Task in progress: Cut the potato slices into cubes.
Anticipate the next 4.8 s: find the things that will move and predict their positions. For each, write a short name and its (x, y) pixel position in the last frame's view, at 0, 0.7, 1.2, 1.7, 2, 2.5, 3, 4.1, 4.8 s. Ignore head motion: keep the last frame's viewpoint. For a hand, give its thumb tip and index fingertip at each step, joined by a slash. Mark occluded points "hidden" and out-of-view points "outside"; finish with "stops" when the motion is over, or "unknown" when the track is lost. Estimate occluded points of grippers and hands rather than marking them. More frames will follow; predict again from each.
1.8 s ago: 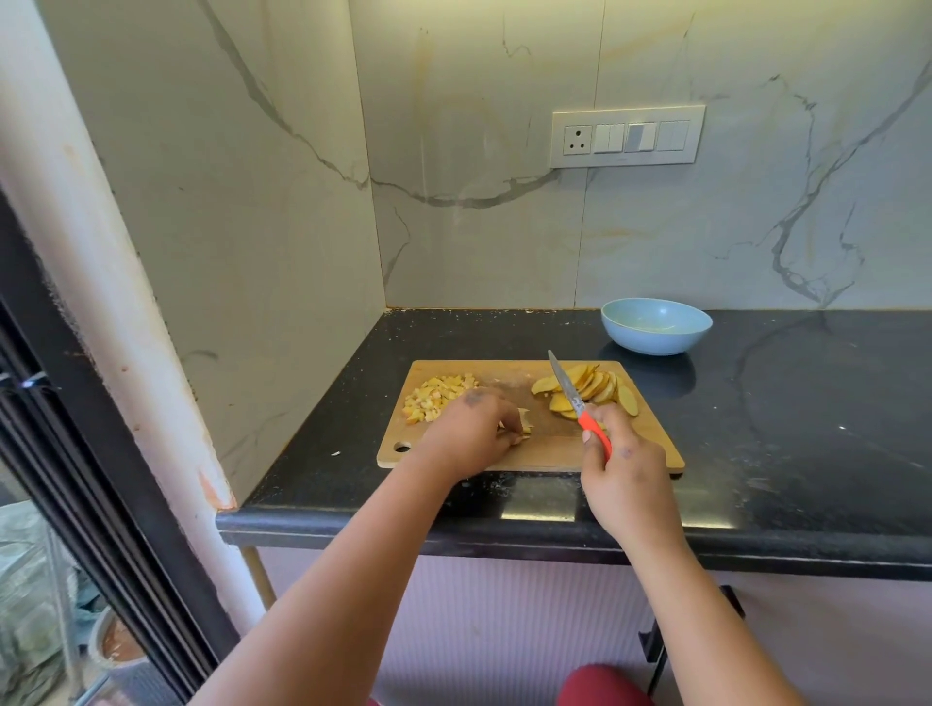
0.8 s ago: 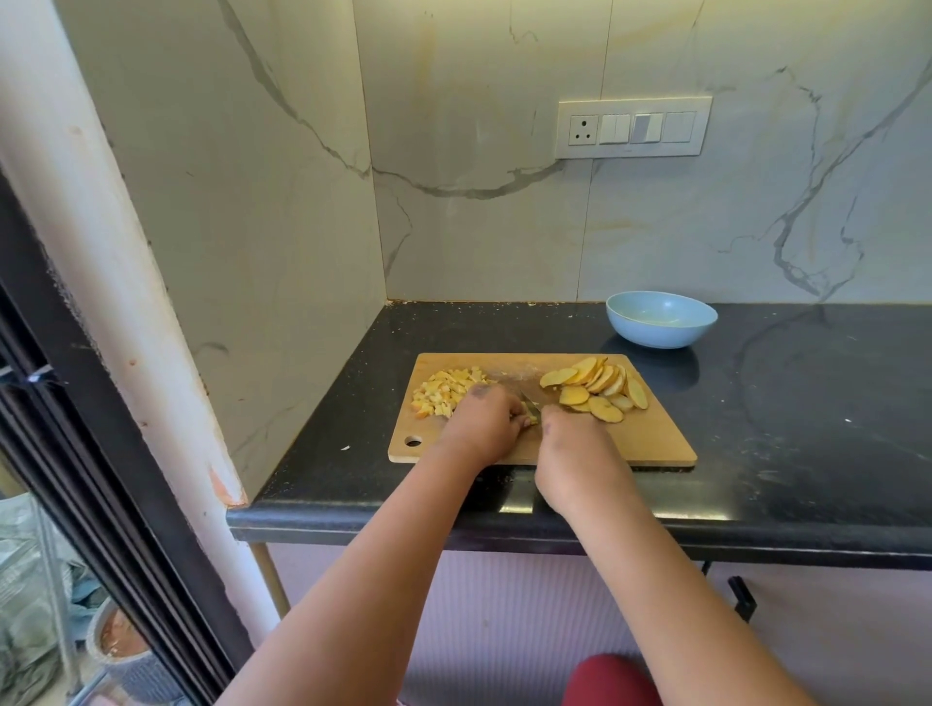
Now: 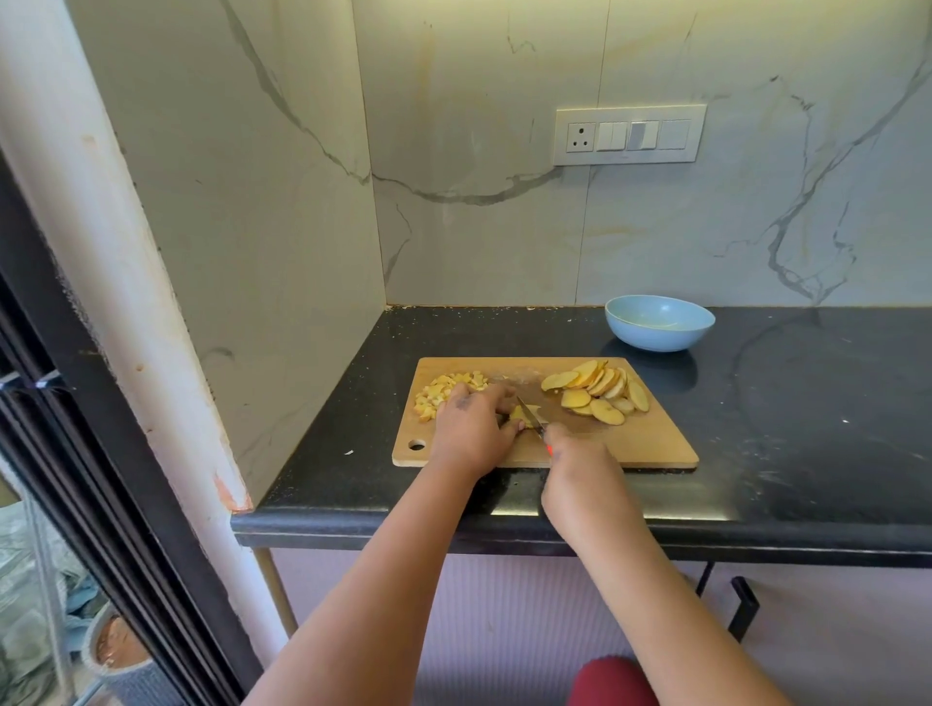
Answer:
knife with orange-red handle: (542, 432) (547, 446) (578, 458) (594, 371) (591, 376) (600, 372) (605, 369) (613, 369) (582, 417)
yellow potato slice: (558, 380) (558, 380) (558, 380) (558, 380) (558, 380) (558, 380) (558, 380) (538, 377) (535, 409)
left hand: (519, 414)/(511, 384) (510, 415)/(503, 375) (511, 415)/(504, 375) (531, 421)/(545, 401) (561, 428)/(551, 394) (492, 363)/(485, 367) (503, 354)/(492, 368) (523, 372)/(530, 372) (540, 411)/(535, 397)
right hand: (564, 471)/(547, 428) (565, 467)/(550, 443) (603, 472)/(585, 461) (599, 385)/(592, 375) (600, 392)/(592, 380) (608, 386)/(600, 375) (614, 384)/(609, 373) (620, 382)/(614, 369) (595, 436)/(584, 416)

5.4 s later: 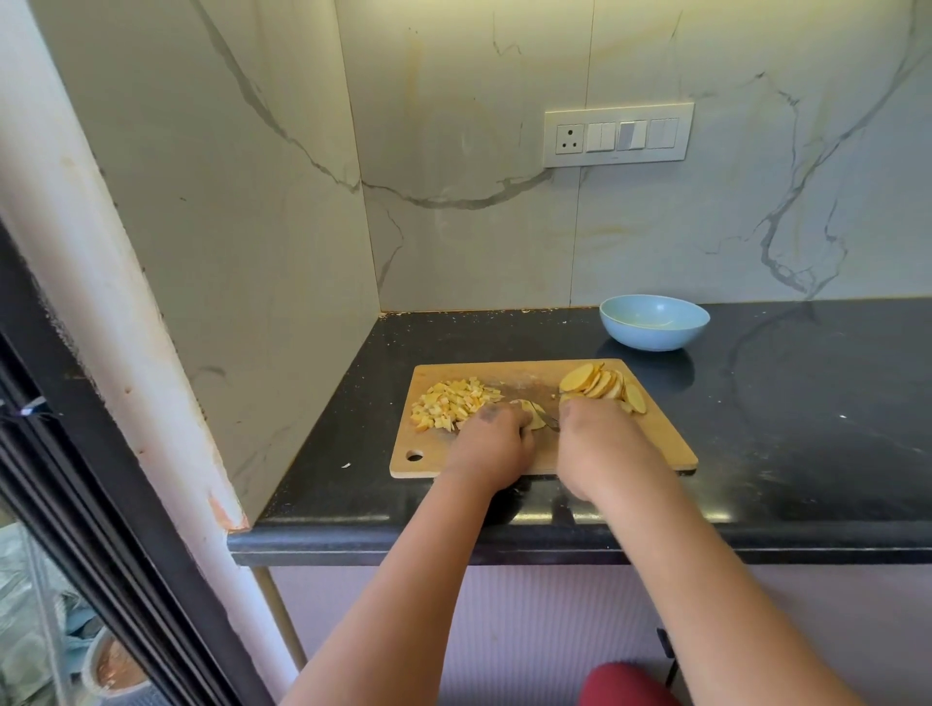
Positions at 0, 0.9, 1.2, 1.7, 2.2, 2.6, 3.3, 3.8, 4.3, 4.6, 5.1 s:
knife with orange-red handle: (553, 425) (541, 422) (561, 429) (554, 435) (570, 434) (550, 439) (602, 403) (623, 408) (576, 439) (566, 438) (565, 447)
left hand: (523, 426)/(519, 444) (514, 424)/(515, 438) (514, 423)/(523, 424) (511, 424)/(509, 438) (514, 421)/(516, 421) (507, 425)/(506, 438) (514, 420)/(508, 430) (545, 401)/(514, 394) (530, 426)/(524, 404) (528, 426)/(520, 425) (526, 426)/(521, 425)
right hand: (585, 453)/(567, 435) (566, 446)/(546, 428) (601, 428)/(581, 420) (570, 446)/(552, 430) (600, 425)/(587, 415) (564, 449)/(546, 431) (622, 407)/(607, 407) (637, 425)/(623, 409) (593, 454)/(575, 435) (586, 462)/(565, 436) (589, 465)/(566, 443)

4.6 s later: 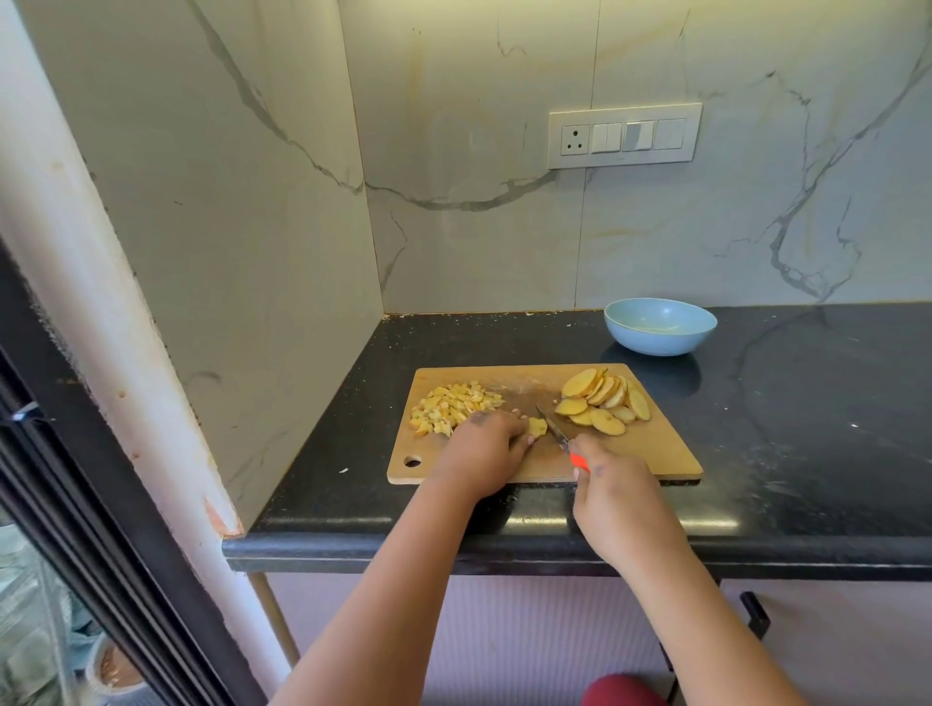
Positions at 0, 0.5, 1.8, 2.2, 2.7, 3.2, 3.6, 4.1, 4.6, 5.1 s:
knife with orange-red handle: (566, 445) (565, 454) (541, 446) (548, 454) (539, 446) (533, 444) (526, 456) (588, 374) (583, 388) (635, 375)
yellow potato slice: (534, 428) (532, 428) (527, 430) (520, 431) (516, 433) (516, 433) (523, 431) (529, 433) hidden hidden
left hand: (529, 432)/(520, 431) (526, 432)/(521, 430) (517, 429)/(517, 425) (512, 431)/(510, 432) (501, 429)/(504, 417) (498, 428)/(500, 433) (497, 428)/(494, 436) (527, 445)/(536, 428) (535, 419)/(516, 382) (475, 367)/(477, 361)
right hand: (586, 470)/(565, 443) (589, 474)/(566, 451) (573, 478)/(546, 446) (565, 474)/(547, 445) (552, 469)/(538, 443) (545, 461)/(534, 443) (558, 490)/(531, 456) (594, 388)/(587, 382) (594, 406)/(585, 392) (643, 389)/(637, 377)

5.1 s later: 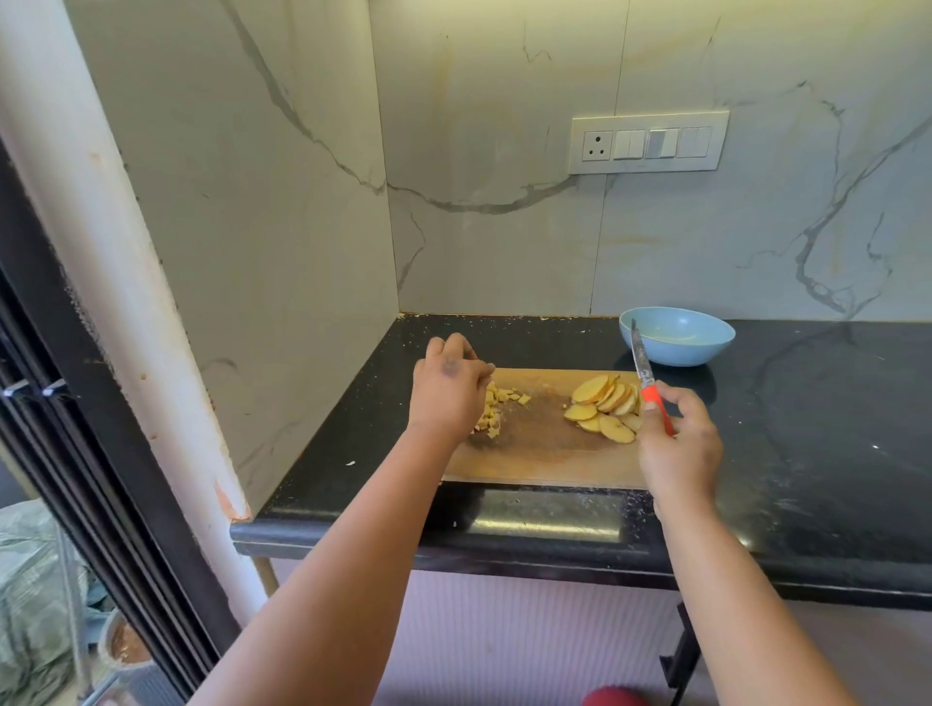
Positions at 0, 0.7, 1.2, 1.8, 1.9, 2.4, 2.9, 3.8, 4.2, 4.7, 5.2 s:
knife with orange-red handle: (647, 383) (658, 380) (655, 381) (650, 383) (650, 383) (646, 383) (579, 450) (553, 426) (568, 453) (539, 424) (570, 459)
yellow potato slice: (590, 389) (596, 385) (595, 373) (594, 369) (591, 364) (550, 421) (547, 430) (536, 429) stops
left hand: (485, 368)/(488, 362) (585, 390)/(582, 356) (605, 393)/(595, 358) (606, 382)/(585, 357) (608, 373)/(578, 350) (552, 418)/(538, 401) (554, 434)/(535, 430) (537, 434)/(539, 426) (535, 433)/(534, 426) (531, 434)/(536, 435) (522, 422)/(521, 422)
right hand: (653, 397)/(649, 386) (664, 395)/(660, 384) (660, 396)/(659, 384) (658, 398)/(655, 384) (658, 398)/(655, 384) (653, 395)/(649, 384) (588, 477)/(577, 448) (570, 458)/(560, 431) (584, 489)/(574, 451) (553, 465)/(551, 440) (583, 487)/(572, 460)

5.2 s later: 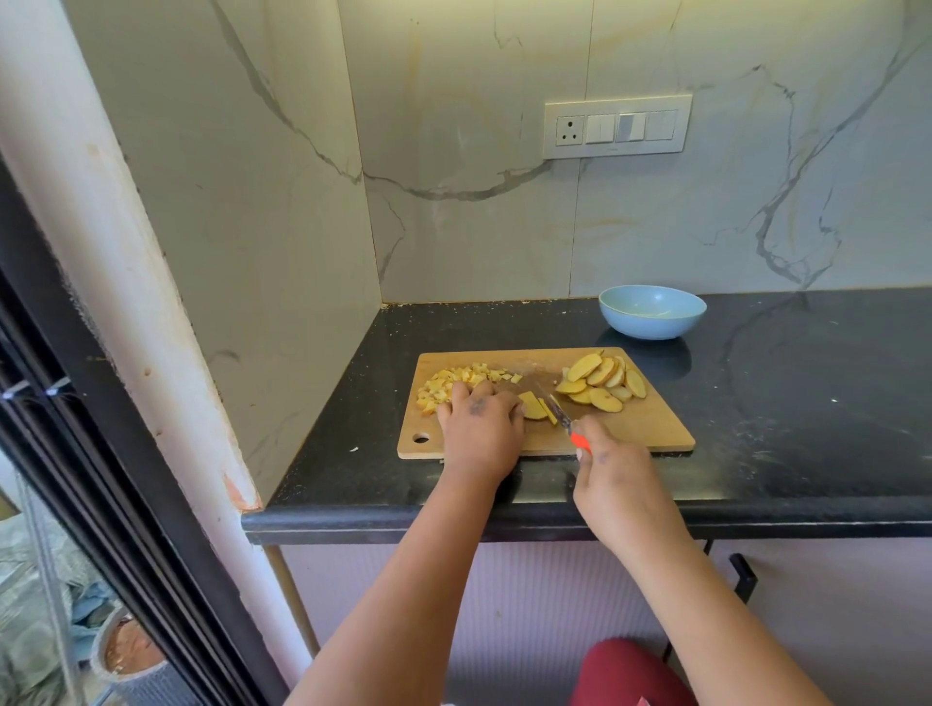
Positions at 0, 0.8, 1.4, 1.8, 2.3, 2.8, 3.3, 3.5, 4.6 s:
knife with orange-red handle: (568, 428) (580, 440) (527, 404) (575, 425) (537, 417) (613, 390) (602, 369) stops
left hand: (518, 398)/(516, 399) (516, 409)/(523, 399) (513, 410)/(515, 428) (508, 410)/(517, 407) (507, 409)/(518, 416) (513, 401)/(507, 394) (564, 433)/(563, 425) (562, 417)/(550, 413) (542, 409)/(553, 394)
right hand: (581, 453)/(570, 429) (606, 462)/(592, 439) (554, 445)/(538, 416) (598, 446)/(579, 428) (559, 449)/(535, 408) (634, 399)/(619, 392) (612, 388)/(605, 372) stops

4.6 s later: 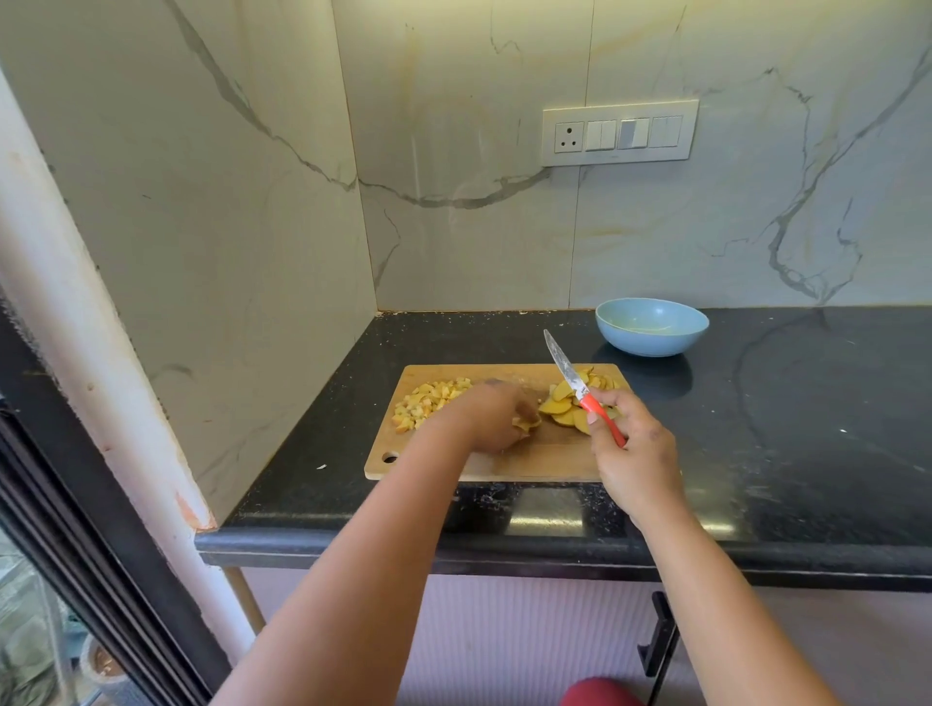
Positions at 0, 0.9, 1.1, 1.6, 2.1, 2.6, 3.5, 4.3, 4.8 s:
knife with orange-red handle: (582, 392) (561, 438) (545, 450) (552, 446) (543, 436) (512, 427) (554, 479) (579, 390) (576, 390)
left hand: (520, 430)/(535, 414) (514, 425)/(514, 429) (515, 423)/(516, 421) (512, 424)/(509, 427) (515, 427)/(511, 429) (505, 425)/(502, 424) (492, 420)/(490, 429) (547, 440)/(545, 409) (491, 379)/(488, 359)
right hand: (591, 411)/(583, 397) (571, 456)/(559, 439) (566, 478)/(546, 449) (563, 463)/(552, 449) (552, 458)/(542, 440) (535, 461)/(519, 433) (569, 488)/(554, 484) (585, 403)/(578, 394) (585, 402)/(575, 394)

